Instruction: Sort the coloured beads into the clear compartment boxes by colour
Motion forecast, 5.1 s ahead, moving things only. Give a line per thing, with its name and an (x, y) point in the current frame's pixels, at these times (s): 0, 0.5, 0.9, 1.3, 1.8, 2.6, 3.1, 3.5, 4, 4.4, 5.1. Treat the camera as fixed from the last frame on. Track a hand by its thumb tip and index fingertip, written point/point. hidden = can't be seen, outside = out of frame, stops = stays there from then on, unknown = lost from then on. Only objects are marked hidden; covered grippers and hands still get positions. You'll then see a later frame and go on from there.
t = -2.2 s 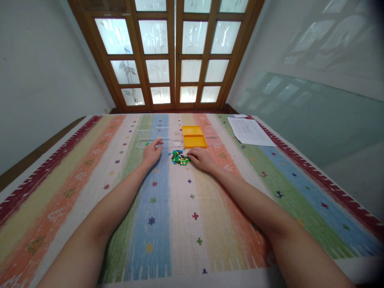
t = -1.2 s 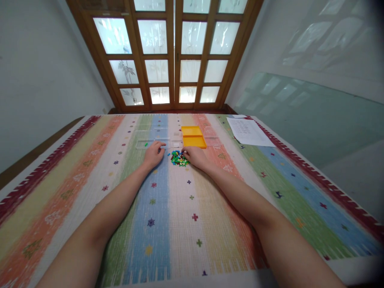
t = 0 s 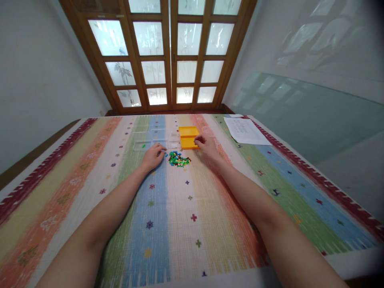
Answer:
small blue bead: (196, 141) (211, 137) (211, 137) hidden hidden hidden hidden hidden hidden hidden hidden
small green bead: hidden hidden hidden hidden hidden hidden (168, 153) (166, 150) (152, 143) (138, 141) (139, 142)
left hand: (163, 152)/(167, 151) (164, 153)/(168, 153) (165, 153)/(168, 154) (167, 154)/(170, 155) (170, 157)/(172, 153) (170, 156)/(170, 156) (168, 153)/(169, 154) (166, 152)/(167, 151) (152, 144)/(153, 143) (137, 142)/(137, 140) (138, 144)/(140, 140)
right hand: (196, 141)/(195, 140) (212, 136)/(210, 136) (212, 136)/(210, 136) (206, 139)/(203, 139) (194, 145)/(192, 144) (193, 146)/(190, 146) (186, 152)/(183, 151) (183, 156)/(179, 154) (187, 154)/(186, 155) (188, 151)/(187, 152) (189, 149)/(185, 148)

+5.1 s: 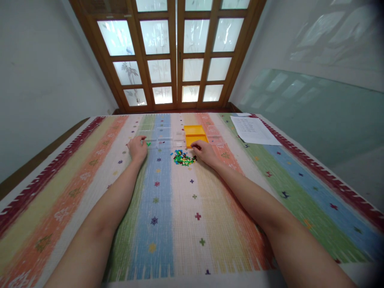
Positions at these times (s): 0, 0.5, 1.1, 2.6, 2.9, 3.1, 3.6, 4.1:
small blue bead: (192, 146) (207, 137) (216, 135) hidden hidden hidden hidden hidden
small blue bead: hidden hidden hidden (184, 153) (199, 140) (216, 136) hidden hidden
left hand: (144, 142)/(146, 138) (165, 148)/(168, 146) (171, 154)/(171, 153) (182, 154)/(182, 156) (177, 154)/(178, 156) (176, 154)/(176, 156) (175, 156)/(178, 156) (176, 159)/(179, 160)
right hand: (194, 148)/(191, 147) (208, 137)/(206, 137) (217, 134)/(214, 134) (186, 155)/(184, 156) (201, 142)/(200, 142) (217, 136)/(216, 136) (211, 139)/(209, 139) (207, 140)/(205, 140)

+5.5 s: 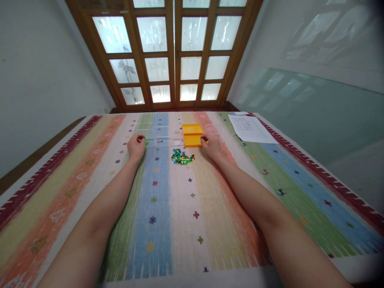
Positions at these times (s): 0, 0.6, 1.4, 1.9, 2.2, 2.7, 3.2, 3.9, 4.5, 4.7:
small white bead: hidden hidden hidden hidden (191, 158) (188, 147) (182, 138) hidden hidden hidden
left hand: (143, 140)/(145, 137) (142, 140)/(142, 138) (167, 151)/(169, 152) stops
right hand: (202, 140)/(200, 140) (201, 141)/(199, 142) (196, 158)/(193, 158) (196, 160)/(192, 160) (194, 160)/(193, 160) (189, 147)/(190, 148) (184, 139)/(182, 139) (182, 150)/(178, 149) (180, 153)/(179, 153) (180, 151)/(181, 151)

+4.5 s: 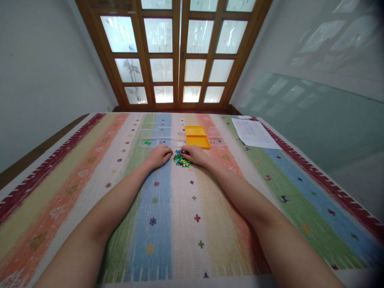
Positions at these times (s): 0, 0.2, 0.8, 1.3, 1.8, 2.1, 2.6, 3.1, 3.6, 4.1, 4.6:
small white bead: (181, 150) (182, 149) (188, 142) hidden hidden hidden hidden hidden hidden hidden hidden
small yellow bead: hidden hidden hidden hidden hidden hidden (174, 154) (177, 152) (194, 138) (196, 137) hidden
right hand: (182, 155)/(181, 154) (182, 153)/(183, 153) (189, 145)/(188, 145) (179, 154)/(174, 152) (177, 157)/(172, 157) (177, 155)/(175, 156) (175, 156)/(173, 157) (178, 154)/(175, 156) (194, 138)/(192, 141) (198, 139)/(194, 137) (195, 141)/(191, 140)

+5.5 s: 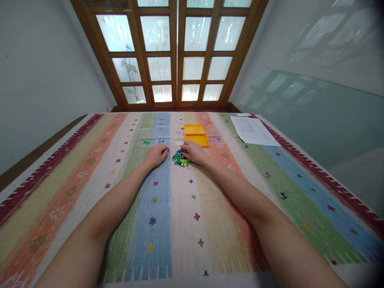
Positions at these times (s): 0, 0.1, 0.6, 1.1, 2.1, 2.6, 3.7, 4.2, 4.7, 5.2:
small white bead: (181, 151) (181, 151) (184, 143) (184, 140) hidden hidden hidden hidden hidden hidden
small green bead: hidden hidden hidden hidden hidden (176, 155) (173, 158) (172, 156) (145, 135) hidden
left hand: (167, 151)/(169, 152) (167, 151)/(169, 152) (167, 151)/(169, 152) (167, 151)/(169, 152) (173, 155)/(178, 154) (174, 156)/(178, 155) (173, 161)/(173, 160) (172, 156)/(172, 156) (146, 136)/(146, 136) (162, 143)/(163, 143)
right hand: (182, 153)/(182, 154) (183, 153)/(182, 153) (186, 146)/(183, 146) (187, 143)/(183, 137) (186, 146)/(182, 145) (186, 146)/(182, 146) (188, 143)/(184, 143) (191, 145)/(189, 148) (189, 147)/(186, 149) (187, 148)/(185, 149)

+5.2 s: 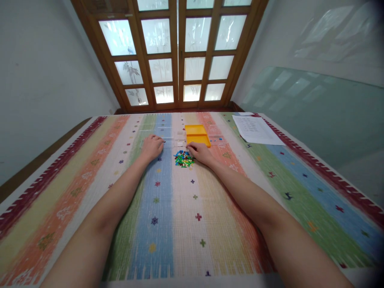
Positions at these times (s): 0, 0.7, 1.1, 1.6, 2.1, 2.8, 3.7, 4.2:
left hand: (163, 144)/(165, 144) (165, 144)/(165, 145) (164, 144)/(164, 145) (164, 144)/(167, 144) (165, 145)/(167, 145) (148, 138)/(150, 140) (176, 159)/(177, 159) (177, 156)/(178, 156)

